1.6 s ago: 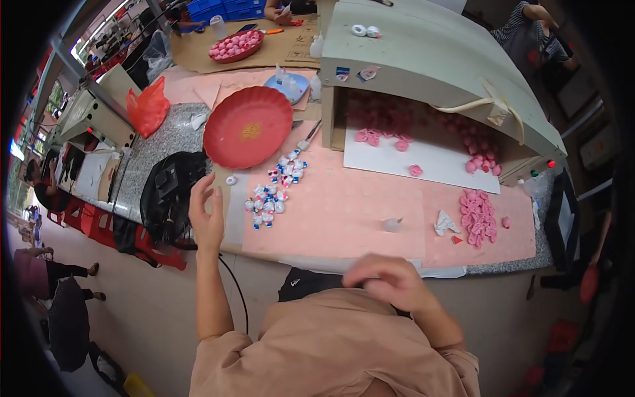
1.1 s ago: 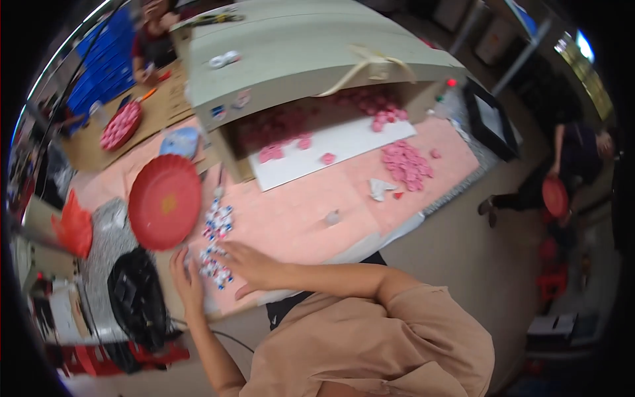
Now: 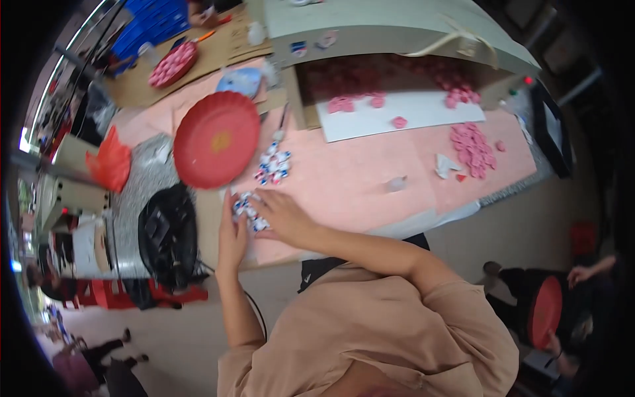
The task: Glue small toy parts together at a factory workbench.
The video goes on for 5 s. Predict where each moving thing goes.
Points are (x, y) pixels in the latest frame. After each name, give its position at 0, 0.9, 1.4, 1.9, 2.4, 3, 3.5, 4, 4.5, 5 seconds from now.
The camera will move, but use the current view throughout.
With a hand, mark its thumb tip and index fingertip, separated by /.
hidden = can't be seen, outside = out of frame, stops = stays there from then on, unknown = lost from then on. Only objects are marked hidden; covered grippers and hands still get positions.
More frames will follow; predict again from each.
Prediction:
bunch of white and blue toy parts: (274, 165) (254, 173) (259, 171) (262, 179) (271, 182) (275, 215) (465, 236) (497, 262) (515, 328) (515, 328)
left hand: (242, 215)/(228, 191) (268, 220)/(234, 187) (268, 221)/(246, 194) (261, 225)/(253, 212) (153, 203)/(145, 189) (236, 210)/(247, 191) (228, 207)/(241, 185) (223, 194)/(234, 175) (234, 234)/(219, 212) (244, 214)/(234, 199)
right hand: (258, 235)/(250, 200) (267, 185)/(265, 151) (254, 191)/(253, 168) (269, 186)/(268, 173) (278, 143)/(277, 147) (309, 158)/(281, 157) (466, 200)/(446, 185) (509, 246)/(506, 240) (385, 247)/(386, 214) (251, 224)/(241, 198)

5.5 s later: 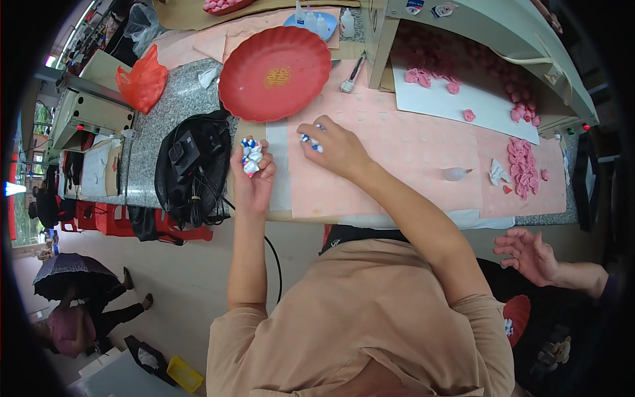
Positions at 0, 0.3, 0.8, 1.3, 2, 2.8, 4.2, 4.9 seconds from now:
bunch of white and blue toy parts: (252, 157) (340, 151) (522, 296) (482, 367) (493, 349) (560, 363) hidden hidden
left hand: (244, 146)/(254, 139) (293, 152)/(313, 144) (521, 265)/(531, 272) (493, 355)/(490, 361) (517, 336)/(503, 342) (488, 311)/(488, 309) (353, 258)/(341, 253) (447, 197)/(458, 174)
right hand: (310, 144)/(306, 132) (374, 112)/(364, 106) (542, 310)/(548, 292) (493, 371)/(497, 362) (499, 344)/(497, 336) outside (472, 245)/(460, 241) (536, 122)/(541, 109)

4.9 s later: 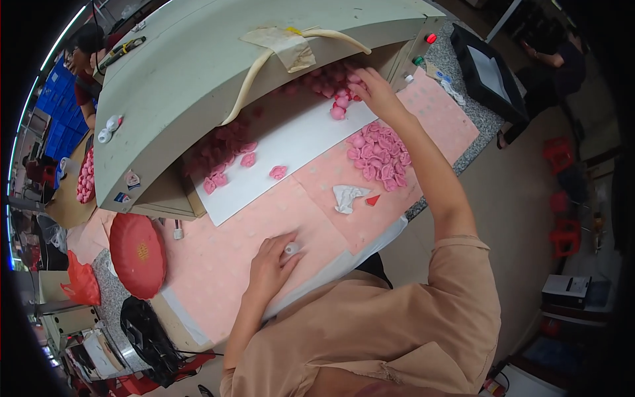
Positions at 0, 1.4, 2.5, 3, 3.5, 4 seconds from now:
bunch of pink toy balls: (337, 87) (318, 81) stops
left hand: (301, 259)/(294, 235) (297, 248)/(290, 236) (294, 250)/(288, 237) stops
right hand: (353, 95)/(352, 75) (264, 169)/(247, 127) (367, 88)/(359, 93) (406, 76)/(406, 78) (408, 76)/(403, 83) (412, 79)/(406, 85)

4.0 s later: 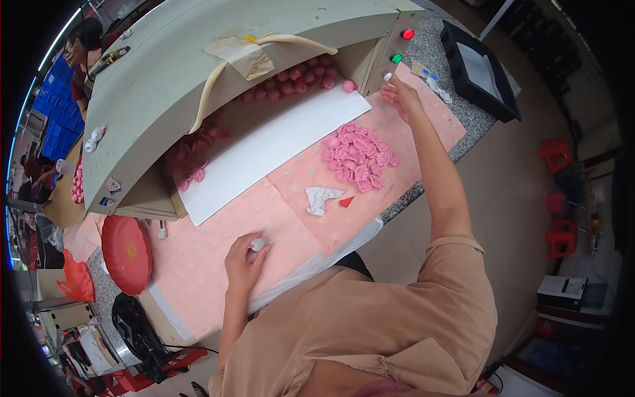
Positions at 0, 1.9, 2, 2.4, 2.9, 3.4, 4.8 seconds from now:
small translucent glue bottle: (257, 245) (180, 243) (176, 242) (164, 247) stops
crumpled white tissue: (321, 198) (407, 134) stops
pile of pink toy parts: (357, 156) (357, 156) (357, 156) (357, 156) (357, 153) (330, 162) (281, 159)
left hand: (267, 247)/(260, 235) (193, 244)/(182, 237) (188, 243)/(178, 237) (197, 264)/(178, 259) (369, 186)/(353, 132) (348, 183)/(324, 142) (297, 183)/(282, 140)
right hand: (394, 75)/(389, 82) (419, 134)/(418, 124) (418, 138)/(416, 127) (387, 151)/(391, 135) (365, 116)/(357, 117) (331, 119)/(317, 132) (286, 124)/(270, 138)

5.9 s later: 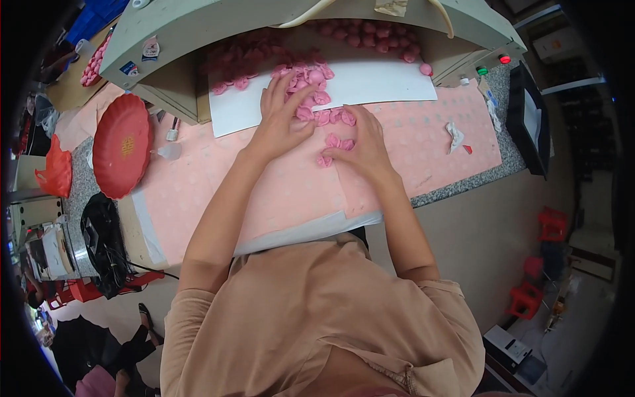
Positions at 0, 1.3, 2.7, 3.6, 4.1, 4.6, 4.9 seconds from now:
pile of pink toy parts: (316, 97) (294, 77) (304, 103) (353, 112) (303, 119) stops
pile of pink toy parts: (243, 62) (243, 62) (243, 62) (243, 62) (254, 61) (265, 70) (264, 71)
left hand: (316, 123)/(317, 90) (327, 115)/(325, 94) (275, 105)/(266, 78) (357, 119)/(343, 85) (252, 62)/(239, 49) (252, 68)/(230, 46) (237, 50)/(226, 50)
right hand: (332, 152)/(351, 105) (325, 81)/(331, 65) (305, 56)/(299, 45) (359, 75)/(352, 81) (265, 43)/(266, 46) (264, 44)/(270, 40) (281, 35)/(278, 28)

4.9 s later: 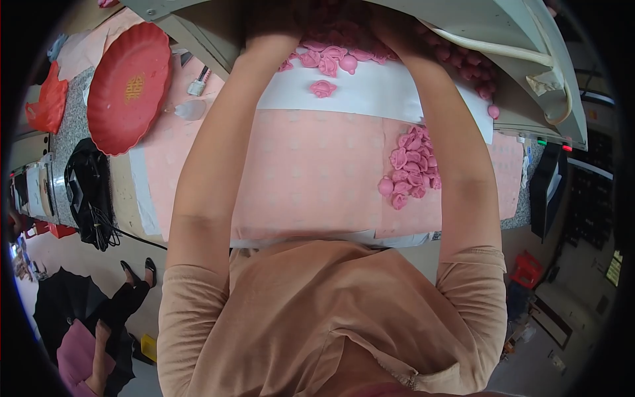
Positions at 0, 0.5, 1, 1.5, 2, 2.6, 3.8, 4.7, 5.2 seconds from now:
pile of pink toy parts: (333, 45) (327, 44) (332, 50) (298, 110) (277, 146) (234, 143) (232, 162) stops
left hand: (312, 9)/(294, 3) (285, 35)/(270, 15) (323, 55)/(309, 29) (307, 115)/(299, 71) (301, 160)/(292, 119) (296, 168)/(298, 148) (259, 211)/(220, 160) (253, 206)/(214, 156) (251, 204)/(209, 155)
right hand: (367, 11)/(363, 0) (363, 7)/(367, 1) (355, 17)/(352, 9) (301, 89)/(305, 70) (314, 16)/(319, 7) outside (272, 107)/(266, 95) outside (283, 34)/(279, 31)

